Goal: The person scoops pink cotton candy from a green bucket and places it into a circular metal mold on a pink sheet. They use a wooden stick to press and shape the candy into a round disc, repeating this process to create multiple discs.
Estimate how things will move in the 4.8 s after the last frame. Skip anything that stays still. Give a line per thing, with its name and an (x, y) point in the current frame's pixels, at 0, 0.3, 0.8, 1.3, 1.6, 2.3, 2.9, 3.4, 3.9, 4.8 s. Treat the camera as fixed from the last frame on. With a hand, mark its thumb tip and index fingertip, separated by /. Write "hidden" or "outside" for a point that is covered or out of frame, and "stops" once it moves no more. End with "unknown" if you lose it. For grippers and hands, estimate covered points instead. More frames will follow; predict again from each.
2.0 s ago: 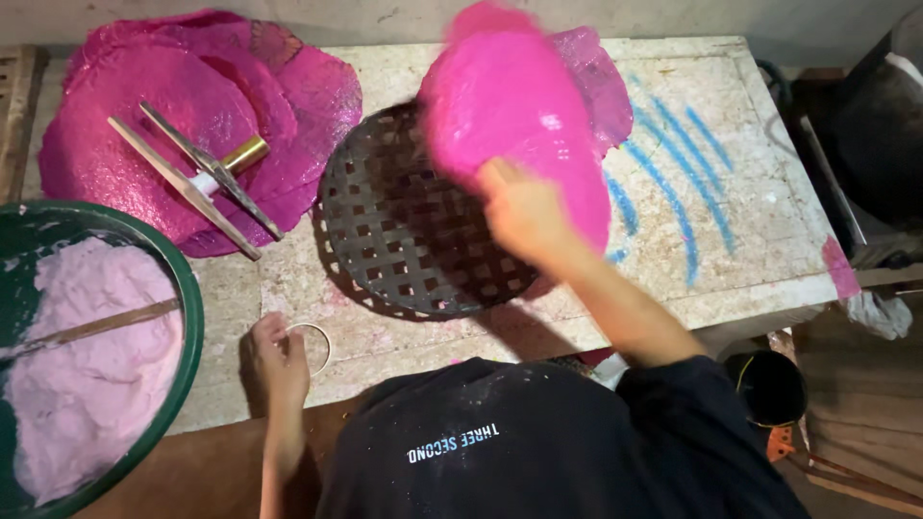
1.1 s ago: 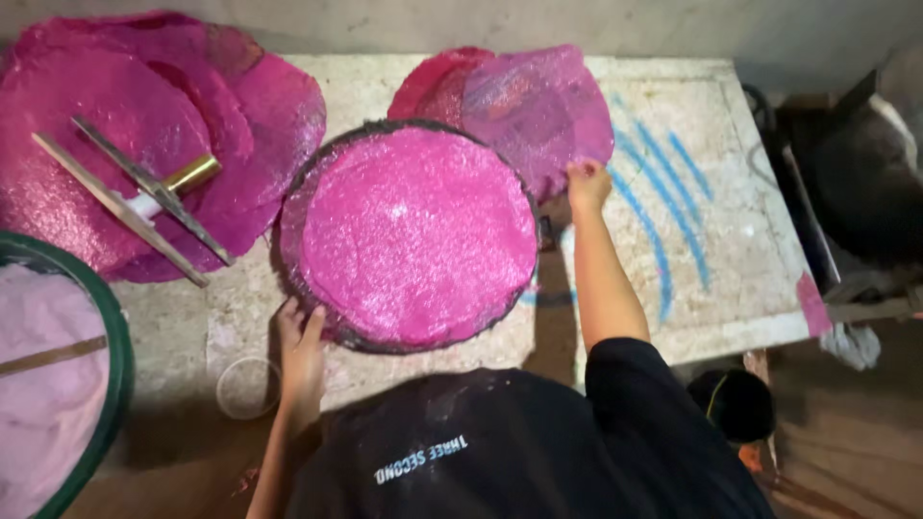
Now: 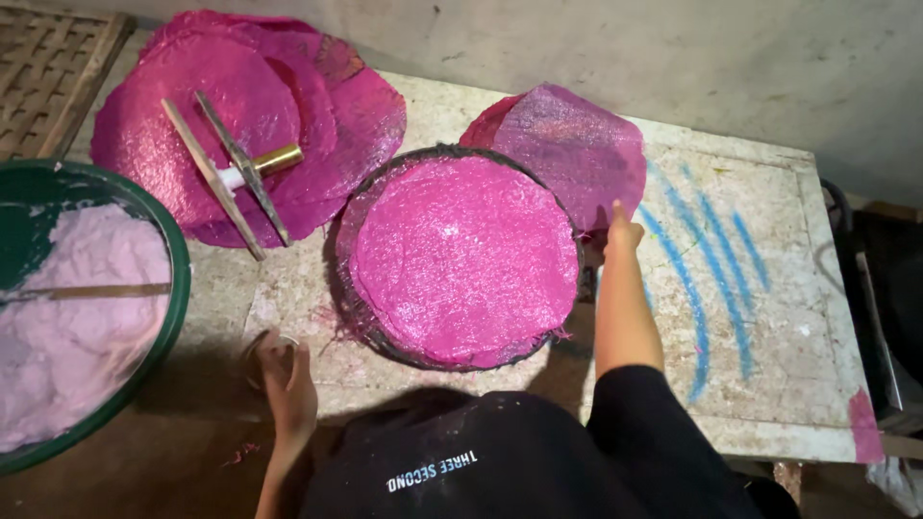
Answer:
stack of purple and red mesh sheets: (565, 151) (547, 163) (650, 148) (556, 141) (475, 243) (428, 232) stops
white ring mold: (271, 363) (271, 363) (271, 363) (280, 356) (272, 347) (391, 262) stops
wooden press with brass cylinder: (232, 174) (232, 174) (232, 174) (232, 174) (232, 174) (232, 174) (222, 151) (392, 162) (570, 242) (406, 228)
left hand: (302, 347)/(282, 330) (310, 347)/(285, 330) (304, 357)/(280, 337) (307, 381)/(272, 355) (286, 377)/(280, 368) (377, 331)/(368, 306) (229, 363)/(230, 344) (350, 274)/(343, 247) (373, 226)/(350, 222) (299, 147)/(330, 159)
right hand: (615, 192)/(615, 216) (596, 186)/(591, 189) (678, 102)/(697, 75) (677, 102)/(730, 31) (564, 247)/(585, 209) (505, 248)/(522, 217) (234, 220)/(274, 161) (390, 262)/(407, 189) (542, 322)/(562, 260) (469, 227)/(472, 279)

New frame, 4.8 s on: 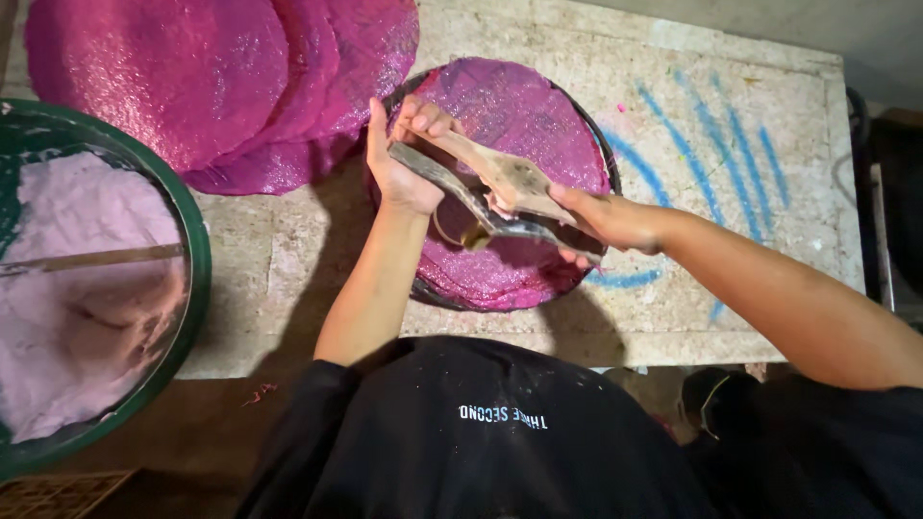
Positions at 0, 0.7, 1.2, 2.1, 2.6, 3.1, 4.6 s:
white ring mold: (460, 218) (460, 218) (460, 218) (460, 218) (447, 164) stops
wooden press with brass cylinder: (502, 199) (486, 185) (465, 197) (508, 184) (628, 206) outside outside
left hand: (368, 100)/(408, 117) (363, 113)/(393, 132) (345, 111)/(378, 136) (454, 223)/(425, 151) (481, 224)/(468, 114) (462, 440)/(497, 407) (191, 278)/(155, 252)
right hand: (557, 191)/(551, 243) (530, 187)/(548, 223) (516, 201)/(533, 242) (552, 219)/(533, 229) (621, 269)/(581, 262) (559, 503)/(552, 406) (361, 320)/(291, 291)

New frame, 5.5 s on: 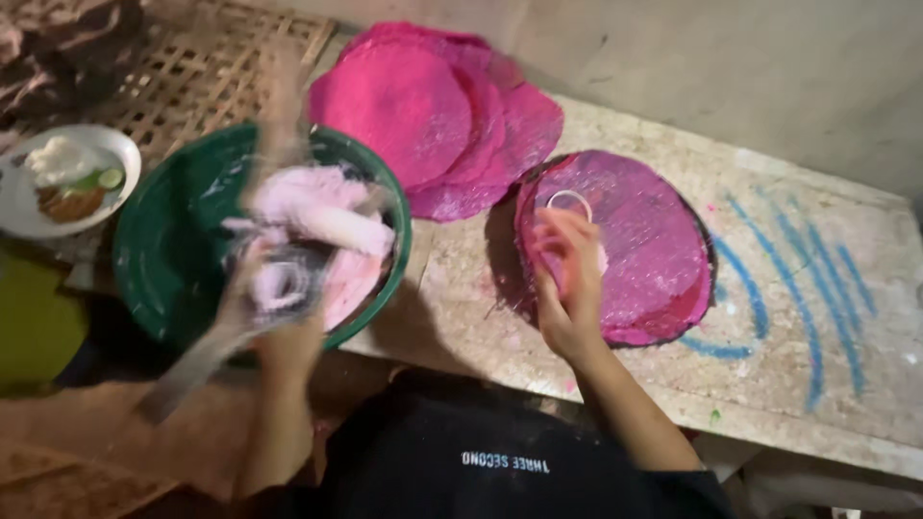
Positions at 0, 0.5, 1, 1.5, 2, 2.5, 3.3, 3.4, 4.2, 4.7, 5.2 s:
wooden press with brass cylinder: (288, 245) (105, 292) (191, 199) (199, 194) (289, 235) (286, 221) (257, 148) (260, 142) (276, 182) (250, 192) (257, 172)
flat wooden stick: (248, 226) (296, 249) (360, 192) (336, 312) (360, 241) (344, 238) (320, 238) (332, 219) (376, 186) (356, 194) (320, 311)
left hand: (318, 277)/(282, 251) (157, 305)/(157, 308) (214, 222)/(181, 187) (221, 219)/(192, 179) (304, 257)/(287, 204) (299, 251)/(291, 202) (266, 151)/(240, 103) (269, 160)/(249, 121) (257, 237)/(274, 214) (248, 248)/(261, 218) (249, 241)/(265, 215)
right hand: (542, 274)/(547, 227) (353, 264)/(346, 245) (358, 221)/(351, 216) (328, 339)/(299, 324) (375, 242)/(368, 237) (399, 273)/(392, 260) (334, 273)/(329, 235) (356, 268)/(352, 234) (415, 226)/(407, 182) (392, 227)/(388, 190) (412, 272)/(380, 243)

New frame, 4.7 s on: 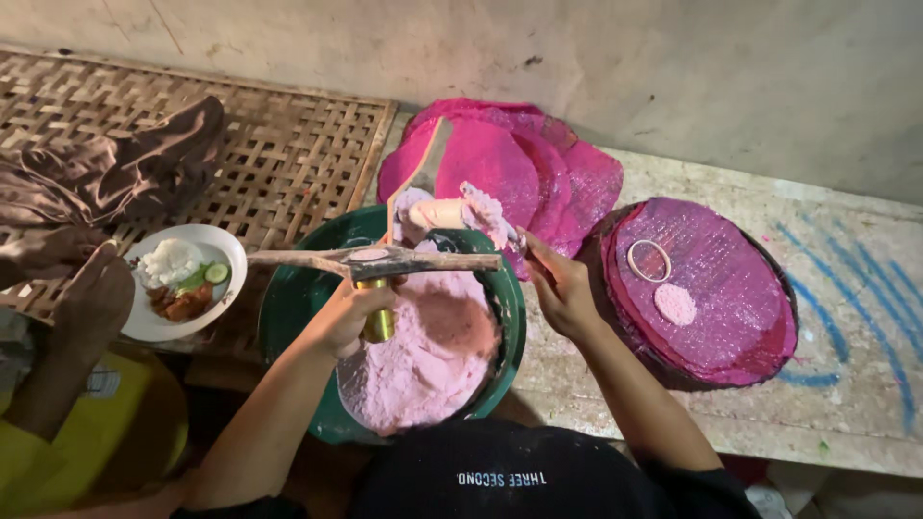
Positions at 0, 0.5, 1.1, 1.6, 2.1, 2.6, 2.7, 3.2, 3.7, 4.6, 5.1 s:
stack of purple and red mesh sheets: (698, 291) (698, 291) (698, 291) (698, 291) (688, 284) (712, 272) (704, 266) stops
round black woven tray: (697, 294) (697, 294) (697, 294) (697, 294) (692, 287) (714, 276) (705, 270) stops
white ring mold: (649, 261) (649, 261) (649, 261) (649, 261) (649, 261) (662, 293) (664, 291) (734, 249) stops
wooden press with brass cylinder: (392, 245) (404, 226) (607, 353) (749, 310) (831, 332) (811, 334) (816, 333) (722, 309) (670, 262) (668, 267) (669, 257)
flat wooden stick: (508, 235) (451, 351) stops
left hand: (395, 296)/(401, 267) (402, 289)/(410, 263) (571, 352)/(581, 323) (699, 304)/(713, 275) (609, 281)/(593, 263) (650, 320)/(635, 252) (649, 320)/(638, 252) (635, 215)/(696, 207) (576, 205)/(599, 214) (586, 209)/(604, 219) (591, 198)/(609, 208)
right hand: (529, 262)/(525, 229) (516, 305)/(488, 281) (688, 383)/(728, 366) (808, 390)/(742, 349) (803, 394)/(788, 363) (789, 390)/(774, 362) (795, 391)/(777, 361) (774, 321)/(734, 365) (717, 271)/(717, 319) (710, 276)/(726, 323) (708, 268)/(703, 293)

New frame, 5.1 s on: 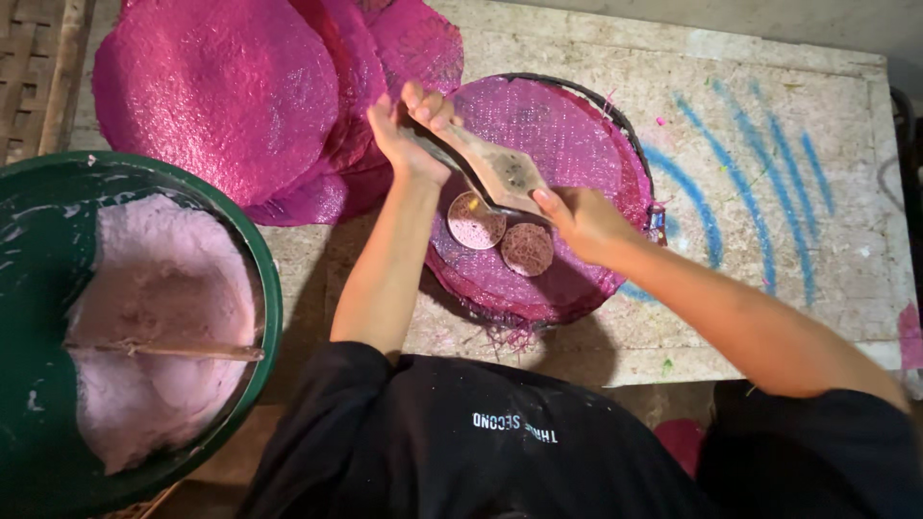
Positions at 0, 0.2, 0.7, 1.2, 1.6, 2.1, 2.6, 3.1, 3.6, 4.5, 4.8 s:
white ring mold: (476, 221) (476, 221) (478, 220) (485, 217) (472, 149) (458, 179) (444, 184) stops
wooden press with brass cylinder: (493, 176) (482, 178) (629, 202) (659, 220) (666, 226) (646, 208) (467, 338) (320, 407) outside outside outside
flat wooden stick: (167, 349) (167, 349) (167, 349) (167, 349) (167, 349) (167, 349) (167, 349) (167, 349) (167, 349) (117, 266) (114, 342)
left hand: (384, 91)/(410, 107) (374, 94)/(410, 83) (454, 244)/(471, 202) (486, 252)/(469, 167) (442, 162)/(396, 101) (450, 211)/(454, 202) (488, 367)/(518, 313) (229, 365)/(251, 332) outside outside outside
right hand: (535, 194)/(543, 216) (537, 218)/(522, 225) (657, 278)/(599, 259) (684, 298)/(619, 279) (686, 306)/(621, 280) (672, 281)/(604, 265) (560, 359)/(582, 311) outside/(444, 462) (176, 294)/(175, 239) (171, 288)/(133, 262) (179, 342)/(156, 320)

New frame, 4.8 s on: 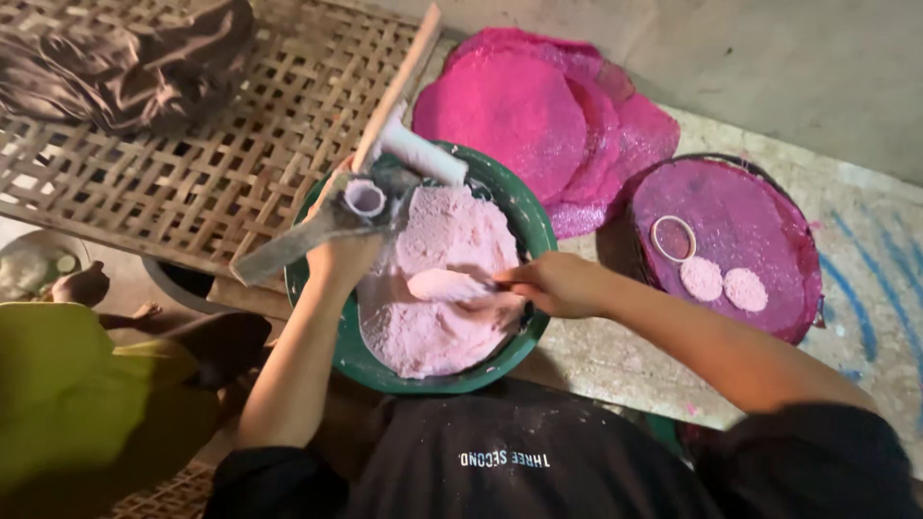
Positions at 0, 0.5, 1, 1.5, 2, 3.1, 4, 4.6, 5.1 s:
stack of purple and red mesh sheets: (725, 245) (725, 245) (725, 245) (725, 245) (725, 245) (725, 245) (725, 245) (689, 253) (841, 199)
round black woven tray: (724, 247) (724, 247) (724, 247) (724, 247) (724, 247) (724, 247) (724, 247) (689, 253) (828, 206)
wooden press with brass cylinder: (372, 176) (437, 216) (445, 206) (443, 200) (423, 170) (522, 207) (740, 278) (887, 289) (804, 283)
flat wooden stick: (469, 284) (478, 214) (487, 224) (486, 213) (462, 151) hidden hidden (495, 302) (495, 302)
left hand: (391, 203)/(359, 161) (468, 241)/(455, 203) (460, 238)/(454, 202) (449, 236)/(439, 166) (428, 192)/(412, 146) (487, 268)/(497, 272) (724, 316)/(744, 286) (620, 269)/(591, 248) (741, 192)/(788, 172)
right hand: (520, 292)/(498, 276) (499, 230)/(500, 220) (515, 241)/(515, 234) (524, 235)/(520, 224) (504, 221)/(498, 185) (598, 236)/(583, 155) (838, 353)/(747, 304) outside/(837, 322) (865, 294)/(781, 328)

